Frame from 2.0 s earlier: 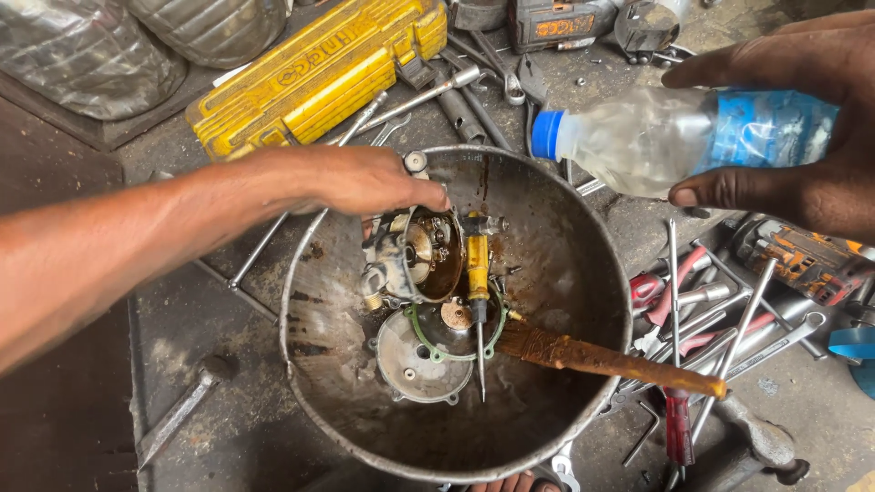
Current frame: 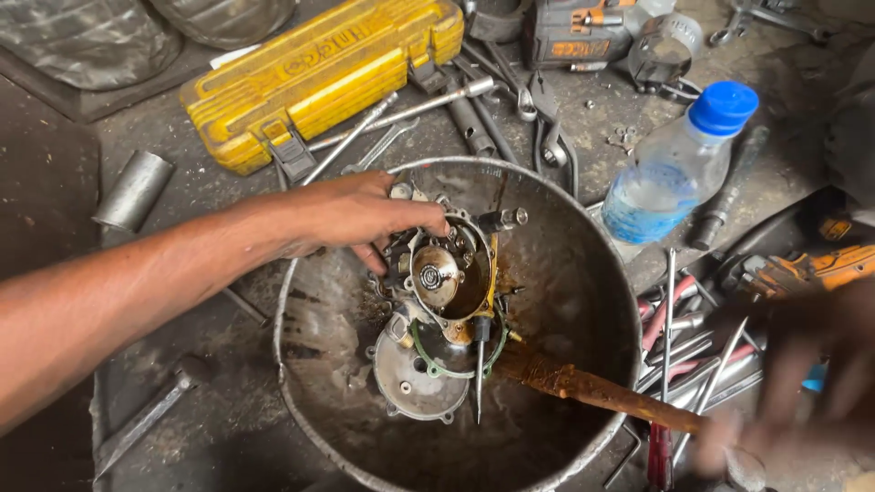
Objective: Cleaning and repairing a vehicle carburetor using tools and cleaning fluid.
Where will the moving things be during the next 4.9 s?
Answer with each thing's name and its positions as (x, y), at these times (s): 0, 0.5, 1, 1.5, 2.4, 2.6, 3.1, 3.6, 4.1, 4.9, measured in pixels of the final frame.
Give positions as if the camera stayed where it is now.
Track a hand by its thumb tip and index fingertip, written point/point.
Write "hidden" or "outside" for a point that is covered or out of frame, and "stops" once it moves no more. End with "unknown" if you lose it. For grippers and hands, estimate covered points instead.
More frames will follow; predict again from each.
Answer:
wooden-handled cleaning brush: (604, 394) (578, 311) (548, 282) (535, 268) (544, 258) (528, 270) (535, 285) (538, 259) (542, 272) (577, 271)
metal carburetor body: (440, 264) (438, 267) (437, 272) (438, 274) (436, 278) stops
left hand: (444, 225)/(383, 191) (449, 222)/(415, 217) (447, 222)/(408, 211) (447, 228)/(398, 239) (445, 235)/(391, 267) (444, 236)/(391, 269) (451, 237)/(392, 271) (448, 239)/(404, 268) (448, 242)/(399, 272) (452, 238)/(401, 254)
right hand: (785, 265)/(767, 182) (581, 338)/(568, 300) (557, 322)/(561, 284) (534, 273)/(532, 264) (560, 282)/(556, 263) (522, 294)/(509, 282) (537, 294)/(528, 279) (537, 263)/(520, 267) (539, 284)/(534, 268) (553, 302)/(537, 275)

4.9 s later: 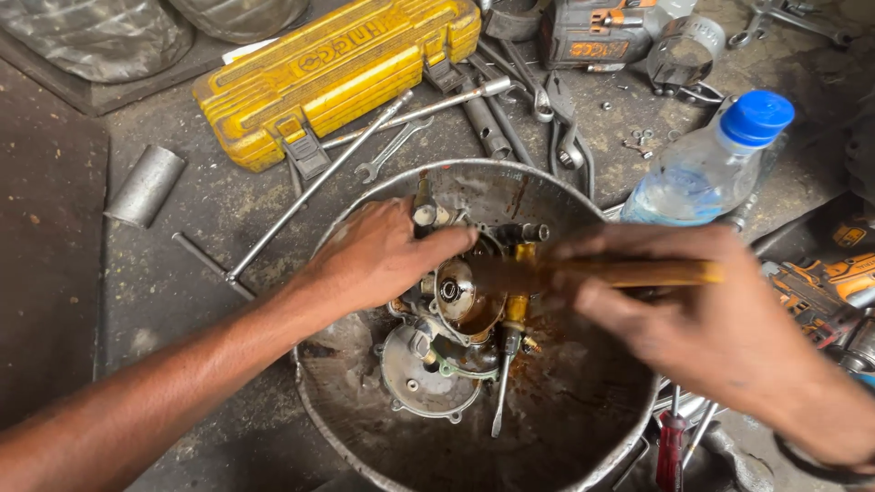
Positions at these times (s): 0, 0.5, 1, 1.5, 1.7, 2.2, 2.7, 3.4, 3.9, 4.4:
wooden-handled cleaning brush: (599, 273) (548, 304) (551, 310) (554, 310) (596, 269) (560, 311) (556, 306) (538, 298) (547, 308) (548, 285)
metal carburetor body: (455, 280) (454, 284) (458, 283) (458, 285) (459, 280) (451, 289) (451, 291) (462, 288) (466, 294) (455, 295)
left hand: (468, 237)/(413, 251) (464, 225)/(419, 258) (464, 223)/(398, 278) (466, 231)/(412, 273) (464, 228)/(400, 278) (460, 232)/(429, 260) (467, 231)/(420, 281) (478, 231)/(459, 235) (472, 235)/(454, 239) (465, 217)/(438, 265)
right hand: (575, 304)/(557, 276) (550, 343)/(557, 314) (548, 327)/(529, 314) (559, 324)/(544, 327) (578, 297)/(558, 268) (568, 355)/(511, 324) (548, 320)/(539, 300) (540, 318)/(527, 288) (542, 333)/(509, 295) (539, 298)/(528, 264)

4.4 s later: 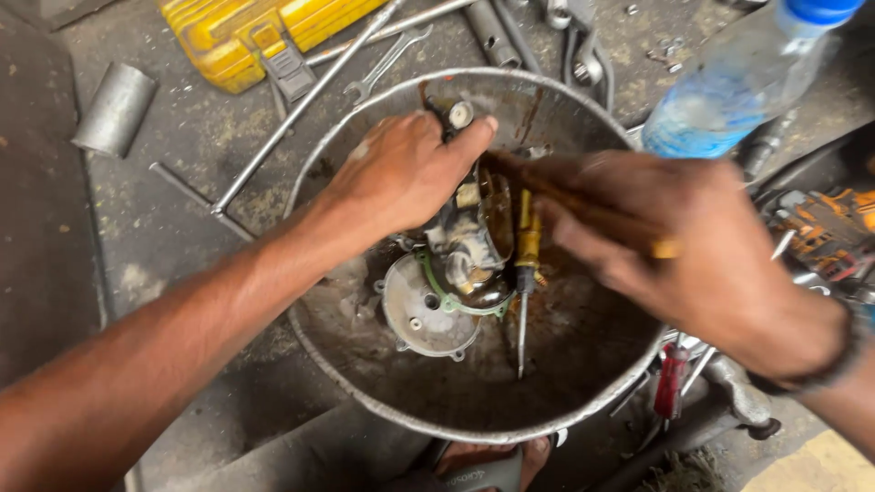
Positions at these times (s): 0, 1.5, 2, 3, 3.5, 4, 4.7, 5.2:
wooden-handled cleaning brush: (577, 204) (585, 203) (709, 123) (596, 178) (581, 207) (630, 189) (606, 244) (628, 163)
metal carburetor body: (466, 219) (468, 211) (463, 209) (462, 224) (465, 218) (467, 203) (460, 208) (483, 187)
left hand: (481, 128)/(447, 186) (480, 134)/(454, 182) (465, 130)/(440, 166) (472, 160)/(459, 176) (478, 146)/(431, 207) (480, 145)/(411, 124) (463, 177)/(436, 144) (457, 163)/(456, 130)
right hand: (565, 219)/(555, 180) (576, 239)/(556, 198) (685, 132)/(670, 107) (584, 186)/(572, 189) (570, 208)/(562, 213) (630, 207)/(593, 180) (597, 289)/(567, 252) (599, 185)/(585, 146)

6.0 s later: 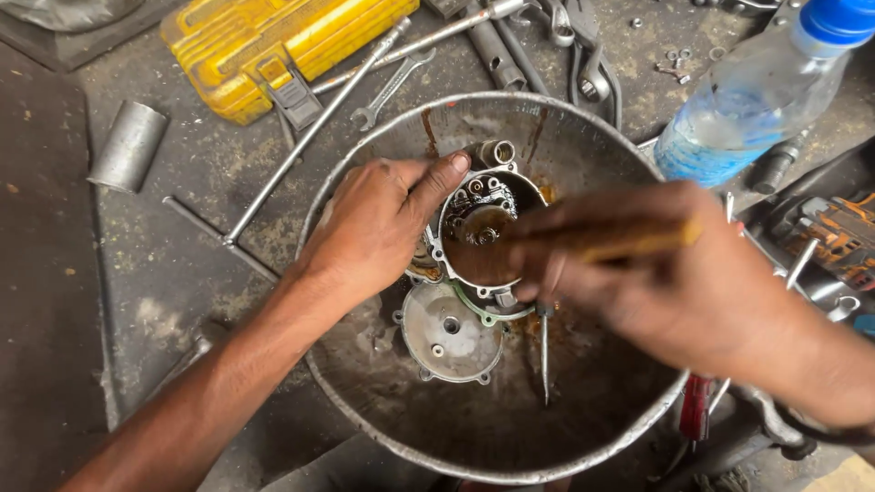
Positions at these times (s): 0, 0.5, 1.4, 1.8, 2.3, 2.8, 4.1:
wooden-handled cleaning brush: (574, 247) (600, 230) (619, 259) (598, 231) (605, 231) (616, 233) (649, 209)
left hand: (458, 166)/(432, 231) (474, 156)/(428, 225) (494, 159)/(425, 220) stops
right hand: (532, 285)/(507, 258) (642, 261)/(608, 244) (612, 274)/(600, 235) (618, 262)/(610, 259) (625, 274)/(586, 222) (609, 245)/(588, 201) (610, 236)/(583, 206)

